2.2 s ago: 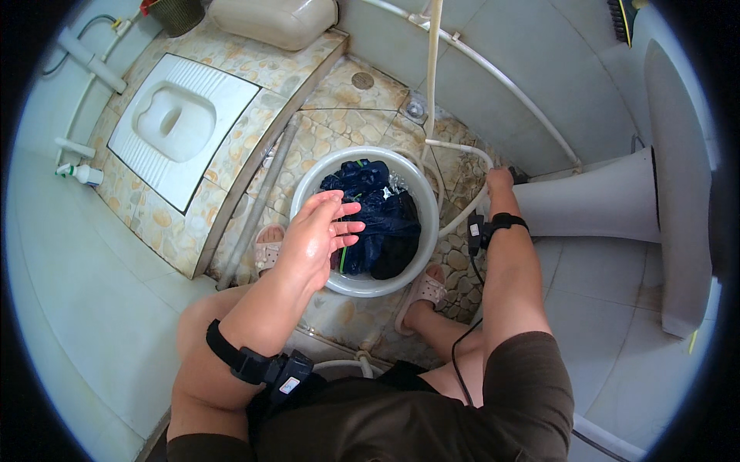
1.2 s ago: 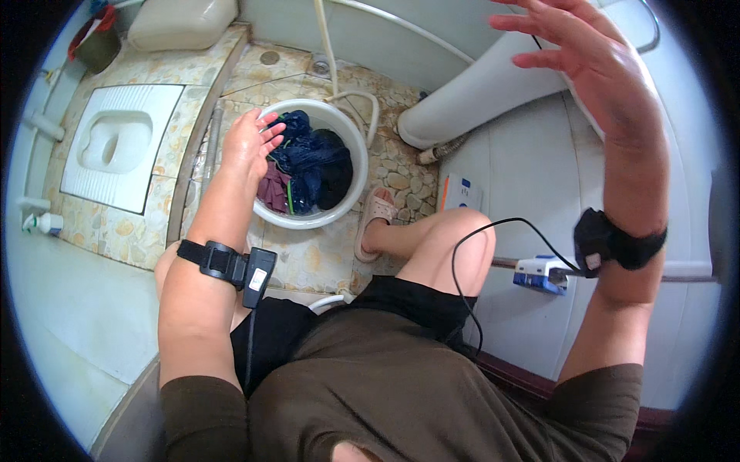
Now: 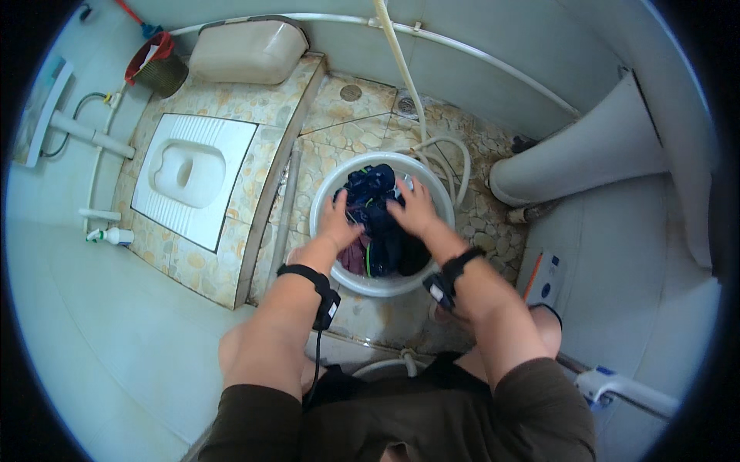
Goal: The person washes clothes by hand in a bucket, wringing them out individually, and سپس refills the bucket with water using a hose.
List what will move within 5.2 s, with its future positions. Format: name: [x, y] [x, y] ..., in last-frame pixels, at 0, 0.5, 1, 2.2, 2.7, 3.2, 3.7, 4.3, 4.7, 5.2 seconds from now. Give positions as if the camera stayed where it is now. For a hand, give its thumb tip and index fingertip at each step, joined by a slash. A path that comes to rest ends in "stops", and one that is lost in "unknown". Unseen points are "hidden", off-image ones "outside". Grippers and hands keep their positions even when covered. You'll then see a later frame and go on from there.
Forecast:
bundle of wet dark clothes: [377, 222] [373, 228] [378, 226] [377, 231] [382, 221] [379, 234] [378, 236] [383, 232] [384, 244] [378, 236]
left hand: [358, 227]/[340, 190] [360, 249]/[355, 237] [363, 193]/[354, 196] [360, 212]/[346, 201] [370, 226]/[370, 223] [358, 242]/[355, 207] [367, 230]/[366, 219] [377, 227]/[370, 219] [370, 249]/[360, 228] [364, 209]/[354, 207]
right hand: [386, 205]/[395, 176] [390, 243]/[385, 218] [398, 189]/[402, 193] [397, 202]/[405, 198] [402, 179]/[390, 188] [414, 231]/[415, 208] [399, 225]/[399, 214] [393, 225]/[388, 220] [390, 244]/[390, 230] [397, 210]/[403, 201]

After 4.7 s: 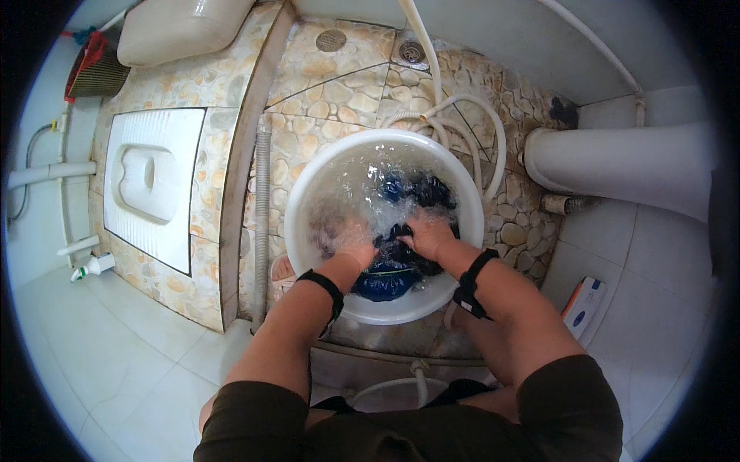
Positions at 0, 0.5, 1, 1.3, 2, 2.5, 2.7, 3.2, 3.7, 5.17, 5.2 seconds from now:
left hand: [377, 245]/[363, 218] [367, 203]/[354, 196] [387, 223]/[379, 196] [386, 285]/[387, 245] [365, 213]/[354, 187] [391, 239]/[369, 190] [388, 291]/[391, 234] [373, 236]/[372, 223] [376, 183]/[371, 191] [370, 228]/[361, 213] [371, 238]/[366, 220]
right hand: [402, 241]/[402, 220] [410, 205]/[419, 187] [398, 194]/[391, 195] [403, 275]/[405, 247] [416, 209]/[423, 191] [393, 210]/[391, 206] [396, 287]/[397, 248] [399, 224]/[401, 214] [418, 174]/[412, 184] [380, 214]/[393, 199] [380, 229]/[391, 200]

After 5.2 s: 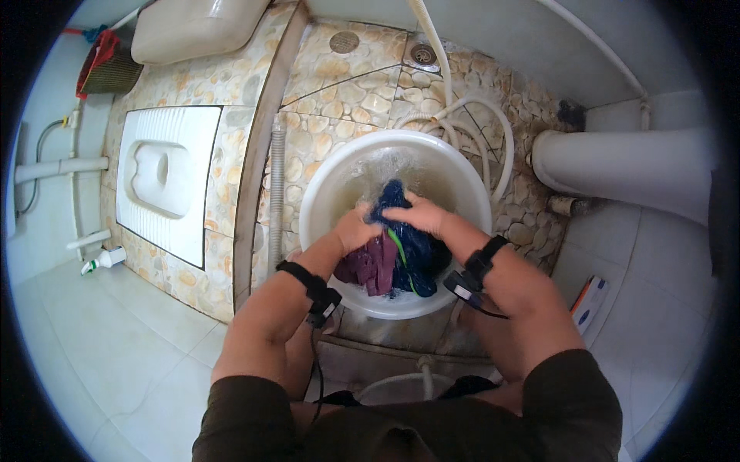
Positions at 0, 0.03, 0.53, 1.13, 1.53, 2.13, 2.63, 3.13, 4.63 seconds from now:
white plastic basin: [395, 224] [395, 224] [395, 226] [434, 213] [487, 212] [503, 204] [487, 204] [482, 206] [384, 221]
bundle of wet dark clothes: [392, 240] [397, 247] [396, 240] [394, 231] [428, 225] [454, 237] [458, 262] hidden [394, 222]
white flexible hose: [499, 113] [499, 113] [499, 113] [499, 113] [499, 113] [499, 113] [499, 113] [499, 113] [518, 118]
left hand: [379, 226]/[370, 212] [380, 236]/[375, 218] [320, 244]/[318, 258] [338, 212]/[337, 220] [431, 191]/[419, 198] [505, 200]/[486, 205] [523, 217]/[503, 219] [535, 228]/[516, 229] [393, 219]/[402, 216]

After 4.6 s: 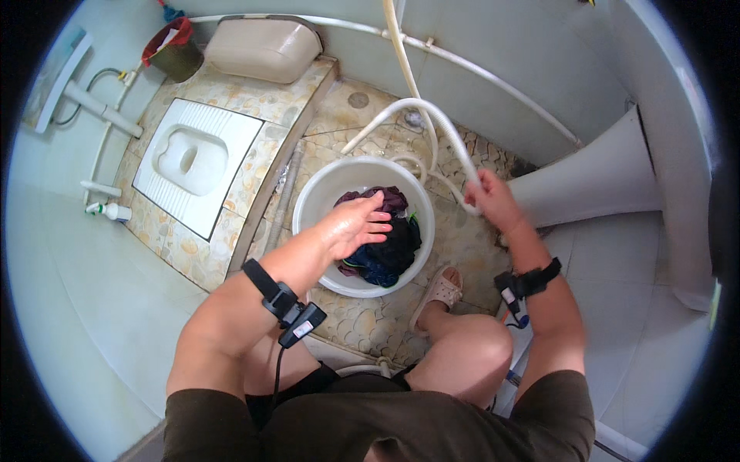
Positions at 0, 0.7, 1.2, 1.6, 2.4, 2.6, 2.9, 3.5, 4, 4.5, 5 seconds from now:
white flexible hose: [462, 156] [398, 254] [408, 268] [393, 268] [419, 237] [423, 240] [446, 227] [463, 233] [461, 224] [430, 250] [457, 242]
left hand: [377, 191]/[381, 203] [361, 200]/[370, 211] [393, 230]/[396, 238] [383, 232]/[389, 239] [437, 259]/[436, 246] [444, 274]/[445, 251] [400, 261]/[404, 255] [302, 205]/[310, 197] [298, 202]/[304, 195] [296, 200]/[301, 195] [362, 246]/[352, 222]
right hand: [467, 186]/[469, 184] [457, 28]/[464, 25] outside outside [417, 237]/[424, 220] [420, 249]/[425, 225] [442, 233]/[445, 211] [465, 237]/[465, 226] [463, 229]/[467, 215] [429, 255]/[428, 240] [461, 248]/[462, 236]

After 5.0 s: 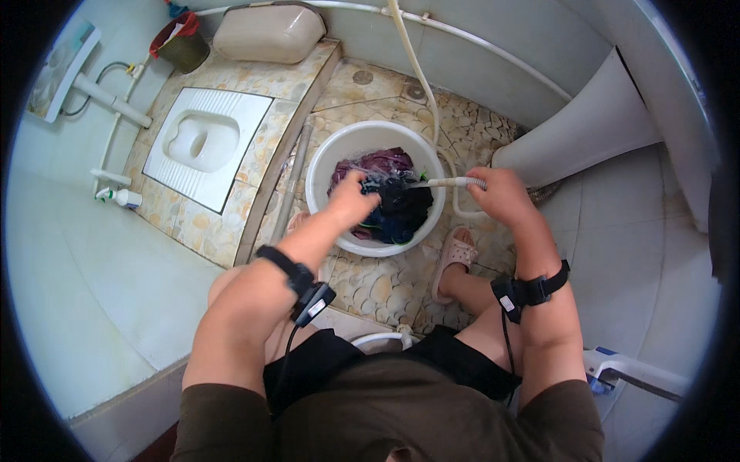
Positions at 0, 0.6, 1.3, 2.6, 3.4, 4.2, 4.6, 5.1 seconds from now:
bundle of wet dark clothes: [382, 198] [375, 198] [370, 195] [375, 177] [371, 195] stops
white flexible hose: [468, 181] [481, 176] [473, 181] [482, 173] [452, 191] [457, 180] [460, 175] [461, 172]
left hand: [375, 197]/[364, 176] [381, 217]/[387, 197] [348, 211]/[355, 177] [350, 144]/[362, 139] [358, 242]/[363, 209] [365, 250]/[381, 228] [366, 249]/[377, 227] [366, 249]/[375, 226]
right hand: [473, 186]/[472, 178] [486, 182]/[483, 173] [478, 186]/[475, 181] [483, 176]/[481, 167] [455, 198]/[450, 184] unknown

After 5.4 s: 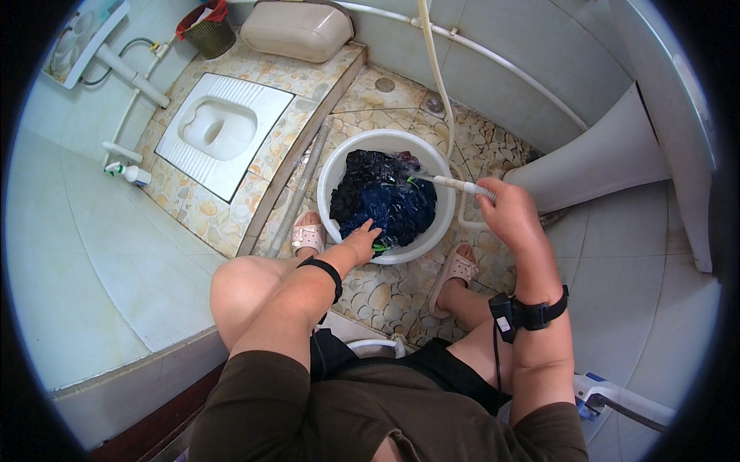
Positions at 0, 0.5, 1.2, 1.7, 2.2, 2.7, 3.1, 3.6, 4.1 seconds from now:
white flexible hose: [476, 189] [463, 207] [470, 198] [449, 193] [443, 205] [455, 205] [456, 174] [537, 159] [496, 167]
left hand: [370, 254]/[380, 229] [370, 253]/[380, 228] [386, 245]/[391, 218] [472, 214]/[476, 207] [437, 190]/[446, 194] [450, 200]/[457, 201] [438, 156]/[449, 153] [363, 192]/[359, 185] [375, 241]/[390, 217]
right hand: [483, 195]/[484, 184] [465, 215]/[462, 202] [476, 205]/[476, 196] [442, 193]/[447, 184] outside outside [452, 189]/[448, 174] [522, 161]/[523, 167] [400, 234]/[409, 201]

